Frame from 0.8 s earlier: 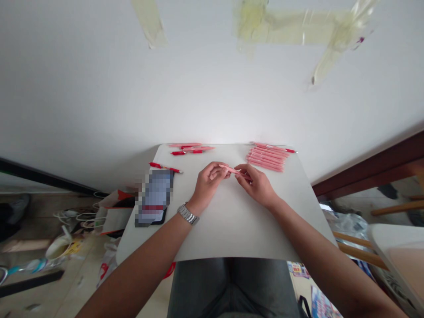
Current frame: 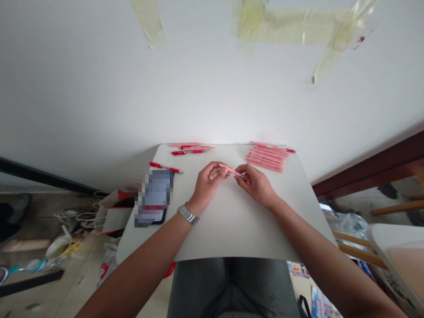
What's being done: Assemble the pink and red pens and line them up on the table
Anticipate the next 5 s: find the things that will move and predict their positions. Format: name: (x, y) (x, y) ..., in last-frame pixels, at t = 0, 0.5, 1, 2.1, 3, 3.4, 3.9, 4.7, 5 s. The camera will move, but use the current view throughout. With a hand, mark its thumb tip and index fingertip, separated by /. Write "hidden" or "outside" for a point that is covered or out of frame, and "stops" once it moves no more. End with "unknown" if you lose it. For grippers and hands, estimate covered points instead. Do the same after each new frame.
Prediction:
short pink pen grip section: (227, 169) (227, 169) (227, 169) (224, 166) (219, 163) (215, 162) (215, 164) (215, 167) (216, 168)
left hand: (228, 170)/(227, 169) (228, 170)/(227, 169) (230, 172)/(229, 168) (225, 167)/(224, 165) (218, 163)/(217, 162) (214, 161)/(213, 162) (217, 163)/(210, 158) (218, 169)/(217, 163) (218, 169)/(217, 166)

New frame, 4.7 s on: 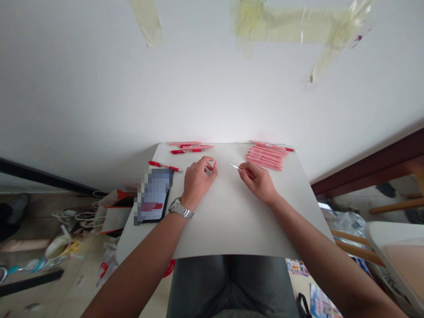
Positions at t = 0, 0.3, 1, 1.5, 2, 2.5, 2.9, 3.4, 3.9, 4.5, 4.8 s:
left hand: (217, 168)/(216, 162) (217, 168)/(216, 165) (216, 171)/(217, 167) (217, 171)/(217, 166) (217, 169)/(216, 166) (217, 165)/(219, 162) (225, 170)/(224, 164) (227, 172)/(227, 168) (227, 171)/(225, 168) (220, 165)/(217, 165) (220, 165)/(216, 163)

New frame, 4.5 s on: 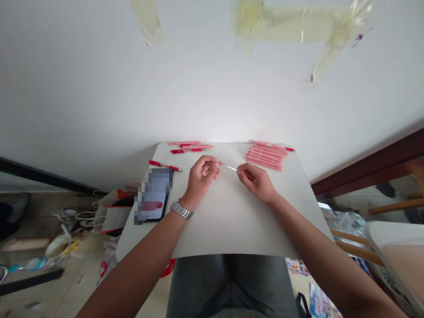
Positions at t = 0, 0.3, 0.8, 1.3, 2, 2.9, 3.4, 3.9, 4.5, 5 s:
left hand: (220, 164)/(217, 165) (220, 165)/(216, 162) (222, 167)/(217, 161) (220, 167)/(217, 162) (210, 167)/(210, 162) (213, 170)/(211, 166) (213, 170)/(212, 166) (211, 170)/(212, 165) (209, 163)/(212, 160) (223, 170)/(224, 164)

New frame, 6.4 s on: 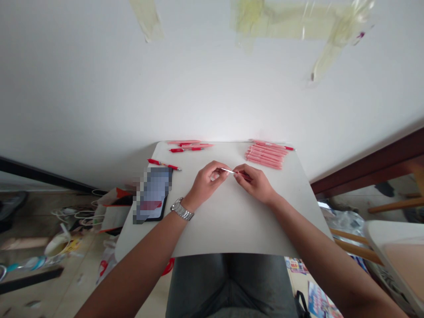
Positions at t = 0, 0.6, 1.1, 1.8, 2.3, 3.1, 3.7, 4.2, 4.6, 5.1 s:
pink pen barrel: (240, 174) (241, 174) (240, 174) (240, 175) (238, 179) (239, 177) (238, 179) (240, 179) (244, 175) (253, 173)
thin white ink refill: (227, 170) (224, 166) (220, 164) (222, 171) (224, 169) (230, 165) (232, 168) (232, 170) (233, 171) (232, 173)
left hand: (228, 173)/(229, 172) (222, 165)/(220, 166) (215, 159)/(213, 164) (220, 163)/(218, 164) (225, 167)/(222, 165) (215, 161)/(215, 161) (211, 160)/(212, 160) (214, 161)/(214, 162) (220, 167)/(222, 165) (236, 186)/(239, 177)
right hand: (236, 176)/(235, 175) (236, 175)/(235, 174) (237, 175)/(235, 174) (233, 178)/(233, 177) (229, 182)/(230, 182) (233, 178)/(236, 181) (238, 178)/(240, 183) (237, 177)/(240, 182) (236, 175)/(240, 182) (242, 171)/(246, 178)

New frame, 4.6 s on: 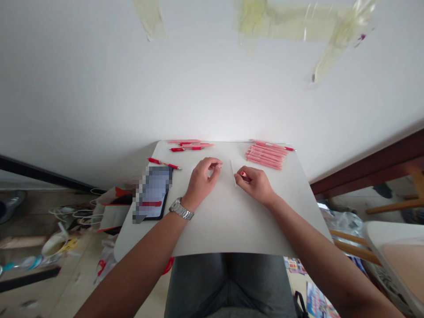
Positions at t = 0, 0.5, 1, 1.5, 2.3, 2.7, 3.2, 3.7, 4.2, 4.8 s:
pink pen barrel: (244, 175) (253, 173) (253, 176) (248, 176) (247, 175) (242, 177) (238, 180) (237, 179) (234, 174) (236, 173)
thin white ink refill: (233, 171) (232, 173) (232, 171) (225, 167) (222, 168) stops
left hand: (221, 167)/(222, 165) (236, 186)/(240, 177) (235, 188)/(239, 182) (229, 179)/(233, 175) (227, 175)/(231, 170) (229, 173)/(230, 169) (236, 180)/(235, 178) (234, 179)/(234, 179) (227, 174)/(227, 172) (226, 172)/(226, 170)

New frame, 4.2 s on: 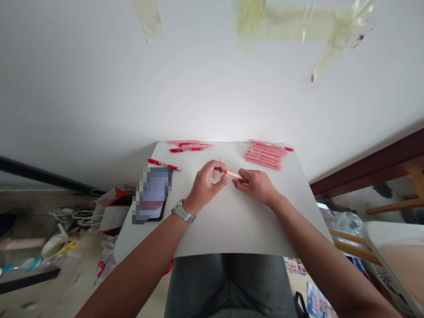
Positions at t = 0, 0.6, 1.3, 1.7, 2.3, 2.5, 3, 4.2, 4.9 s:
pink pen barrel: (234, 175) (235, 174) (231, 164) (235, 165) (236, 165) (240, 162) stops
left hand: (226, 174)/(226, 172) (225, 172)/(225, 170) (221, 166)/(219, 163) (224, 168)/(223, 166) (225, 171)/(226, 168) (223, 169)/(223, 166) stops
right hand: (236, 181)/(244, 185) (243, 178)/(247, 183) (239, 169)/(240, 165) (244, 165)/(244, 163) (247, 162)/(249, 161) (250, 159)/(252, 161) (249, 159)/(252, 161) (249, 159)/(250, 159) (249, 160)/(248, 158)

